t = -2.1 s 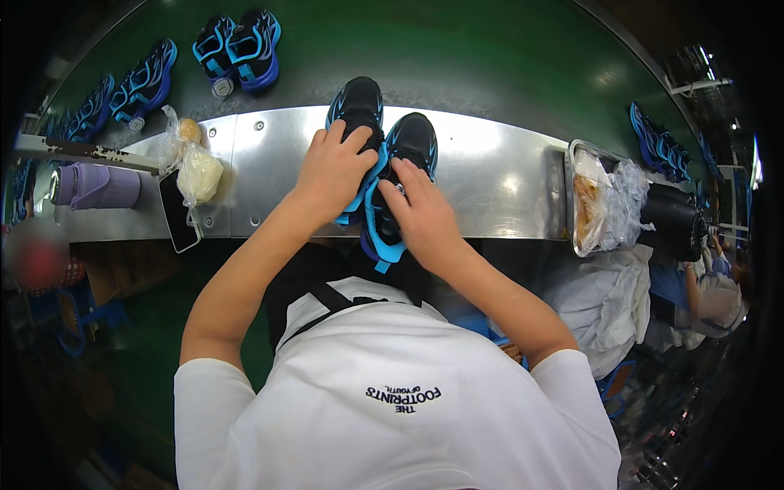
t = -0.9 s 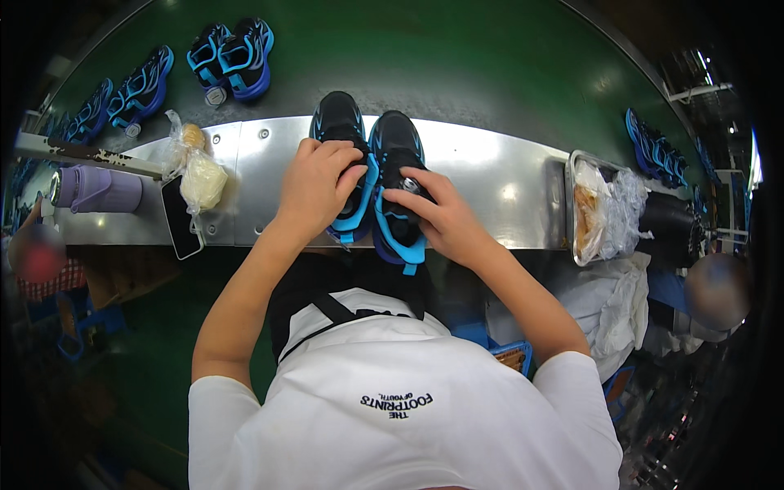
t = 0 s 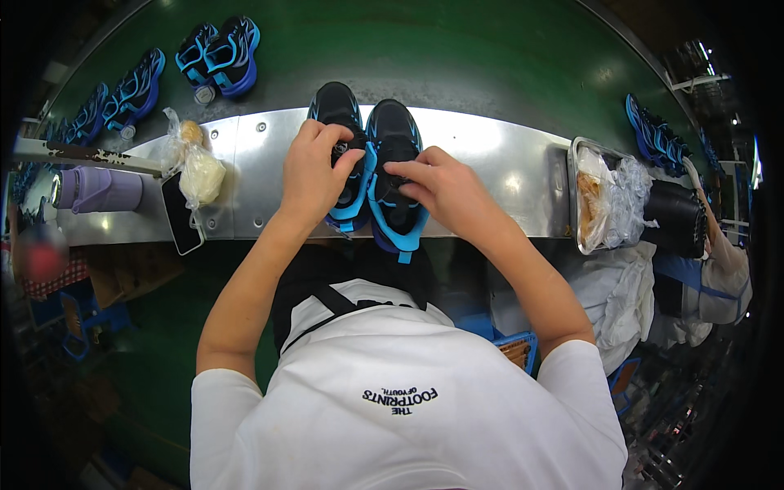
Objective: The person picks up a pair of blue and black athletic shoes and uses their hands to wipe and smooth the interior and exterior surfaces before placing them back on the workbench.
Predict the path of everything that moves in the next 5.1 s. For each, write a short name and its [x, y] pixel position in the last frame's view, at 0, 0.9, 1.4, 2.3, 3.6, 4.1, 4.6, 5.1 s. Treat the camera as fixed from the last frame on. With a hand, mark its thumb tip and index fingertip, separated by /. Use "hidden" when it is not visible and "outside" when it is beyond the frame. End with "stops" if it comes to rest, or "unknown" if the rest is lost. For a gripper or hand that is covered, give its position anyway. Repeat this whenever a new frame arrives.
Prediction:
left hand: [355, 153]/[348, 136] [345, 183]/[352, 149] [340, 175]/[350, 146] [329, 161]/[325, 145] [353, 151]/[350, 137] [352, 157]/[351, 137] [402, 201]/[413, 208] [413, 199]/[417, 202]
right hand: [403, 191]/[396, 167] [409, 188]/[403, 164] [404, 186]/[399, 165] [404, 166]/[392, 147] [400, 196]/[391, 173] [402, 188]/[406, 168] [423, 136]/[417, 138] [422, 162]/[411, 145]

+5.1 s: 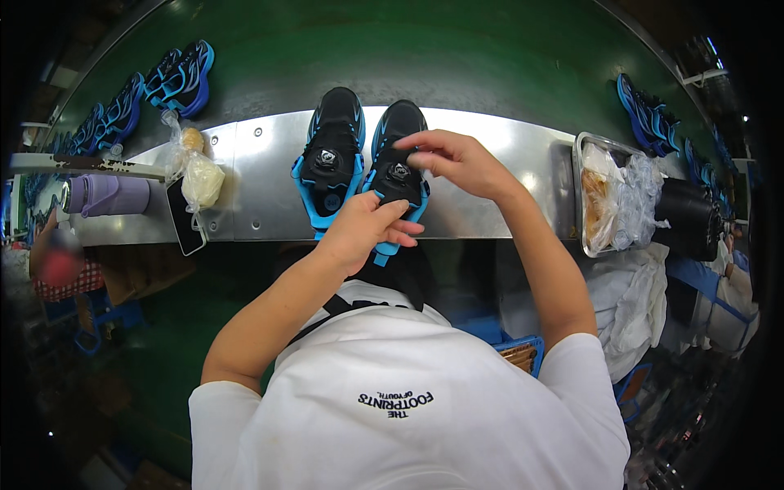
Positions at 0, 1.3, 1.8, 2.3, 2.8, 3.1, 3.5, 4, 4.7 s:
black and blue athletic shoe: [398, 173] [398, 174] [395, 175] [395, 174] [394, 175] [394, 173] [394, 173] [395, 176] [431, 165]
left hand: [403, 201]/[410, 203] [396, 204]/[408, 208] [396, 202]/[409, 205] [393, 203]/[407, 205] [383, 209]/[397, 213] [402, 213]/[400, 223] [393, 205]/[406, 207] [340, 158]/[340, 140] [337, 167]/[345, 130]
right hand: [412, 162]/[402, 146] [399, 194]/[386, 176] [399, 193]/[391, 172] [395, 192]/[390, 170] [425, 199]/[424, 157] [408, 216]/[419, 163] [406, 178]/[394, 155] [409, 220]/[427, 169] [452, 189]/[456, 151]

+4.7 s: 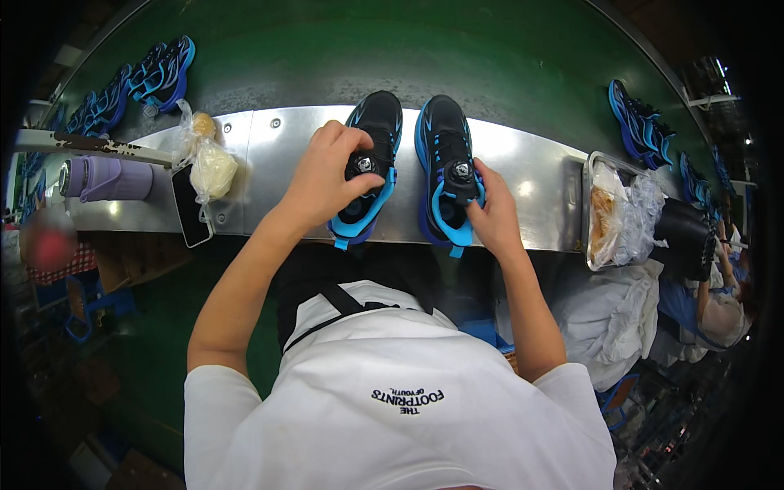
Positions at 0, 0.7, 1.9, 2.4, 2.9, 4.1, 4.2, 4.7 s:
black and blue athletic shoe: [368, 164] [366, 162] [361, 166] [362, 166] [365, 164] [360, 167] [363, 167] [364, 81]
black and blue athletic shoe: [450, 171] [439, 171] [438, 171] [437, 170] [436, 170] [436, 170] [436, 170] [421, 98]
left hand: [362, 168]/[373, 131] [378, 181]/[377, 147] [363, 185]/[376, 171] [362, 183]/[377, 170] [372, 171]/[347, 165] [374, 236]/[373, 216] [394, 257]/[395, 222] [369, 85]/[364, 87]
right hand: [470, 197]/[476, 160] [460, 200]/[465, 160] [456, 196]/[465, 154] [454, 196]/[466, 151] [358, 206]/[376, 148] [400, 155]/[401, 139] [445, 132]/[436, 119] [583, 146]/[579, 141]

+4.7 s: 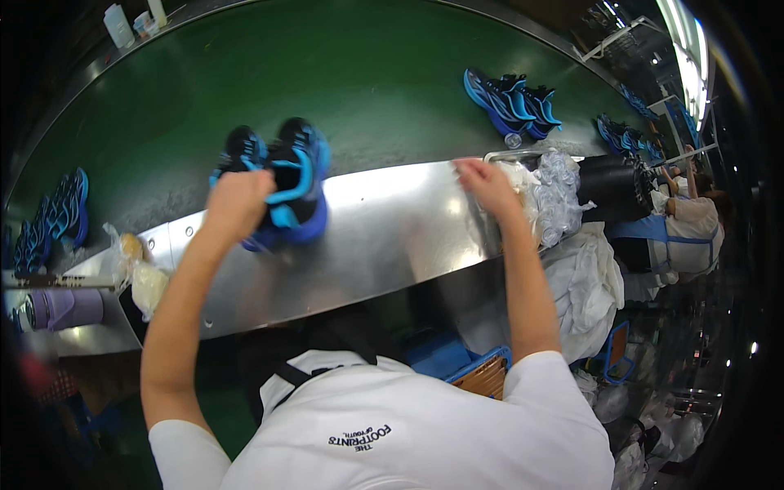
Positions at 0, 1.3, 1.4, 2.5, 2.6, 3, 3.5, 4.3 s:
black and blue athletic shoe: [243, 181] [109, 188] stops
black and blue athletic shoe: [298, 179] [141, 164] stops
black and blue athletic shoe: [496, 100] [438, 105] [425, 105] [242, 270] [241, 273] [251, 266] [255, 274] [261, 272]
black and blue athletic shoe: [533, 108] [472, 108] [462, 106] [295, 272] [302, 271] [292, 266] [292, 270] [309, 275]
left hand: [251, 182]/[247, 184] [396, 240]/[394, 208] [394, 226]/[385, 196] [273, 260]/[272, 238] [273, 267]/[272, 248] [267, 281]/[280, 260] [253, 295]/[270, 283] [270, 288]/[285, 277]
right hand: [471, 158]/[467, 154] [457, 118]/[465, 115] [448, 119]/[457, 116] [323, 256]/[303, 230] [326, 251]/[311, 225] [329, 260]/[307, 236] [327, 273]/[300, 257] [333, 276]/[313, 244]

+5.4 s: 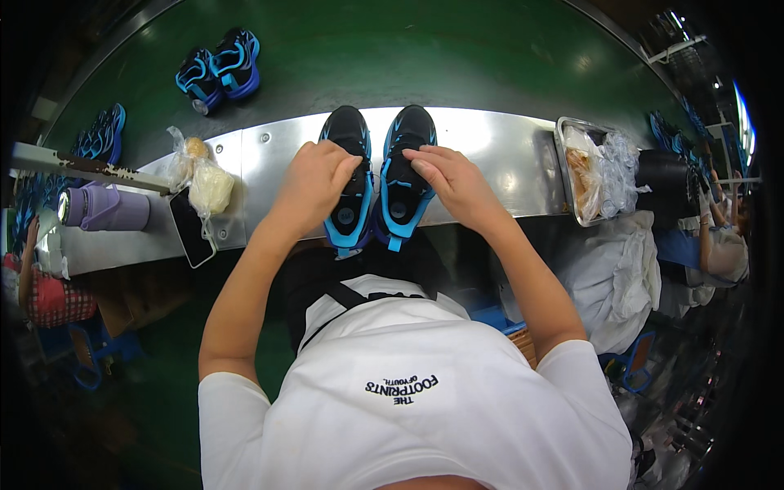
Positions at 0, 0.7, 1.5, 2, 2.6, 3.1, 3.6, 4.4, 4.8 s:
left hand: [359, 177]/[355, 160] [359, 184]/[359, 165] [350, 182]/[355, 162] [412, 198]/[420, 203] [412, 197]/[421, 203] [410, 198]/[419, 202] [398, 201]/[411, 208] [349, 188]/[353, 159] [359, 192]/[358, 163]
right hand: [415, 175]/[410, 154] [414, 172]/[411, 155] [408, 181]/[406, 170] [410, 176]/[410, 158] [410, 184]/[407, 161] [409, 185]/[403, 165] [415, 170]/[417, 156] [417, 124]/[411, 121] [418, 130]/[409, 126]

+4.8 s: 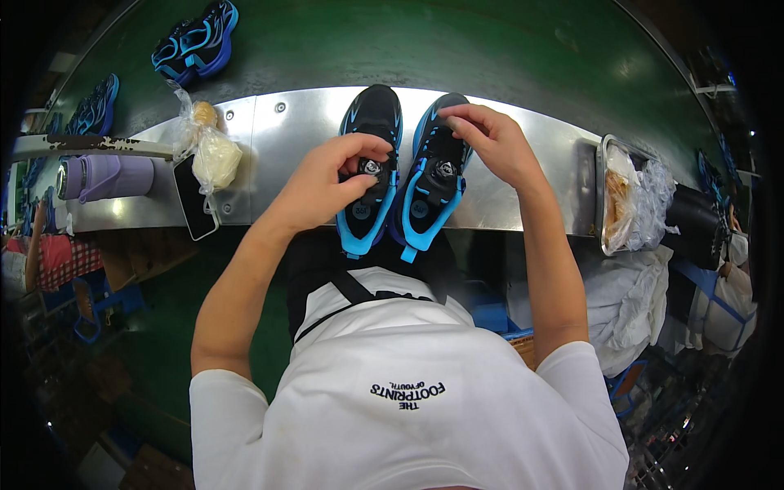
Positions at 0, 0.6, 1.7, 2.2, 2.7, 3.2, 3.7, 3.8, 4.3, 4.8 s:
black and blue athletic shoe: [369, 167] [369, 166] [367, 168] [365, 167] [368, 167] [370, 167] [367, 165] [367, 166] [371, 163] [325, 100]
black and blue athletic shoe: [436, 173] [436, 173] [436, 173] [436, 173] [436, 173] [436, 173] [436, 173] [436, 173] [442, 171] [403, 94]
left hand: [377, 187]/[380, 152] [371, 179]/[382, 141] [372, 194]/[384, 183] [348, 198]/[371, 194] [382, 175]/[359, 167] [374, 180]/[357, 164] [358, 205]/[373, 209] [358, 206]/[372, 208] [415, 242]/[415, 226] [372, 95]/[369, 98]
right hand: [455, 122]/[445, 115] [450, 130]/[440, 124] [416, 145]/[410, 134] [373, 185]/[358, 162] [364, 206]/[369, 146] [377, 195]/[371, 146] [361, 181]/[372, 159] [358, 179]/[372, 161] [438, 180]/[433, 152] [500, 168]/[496, 148]

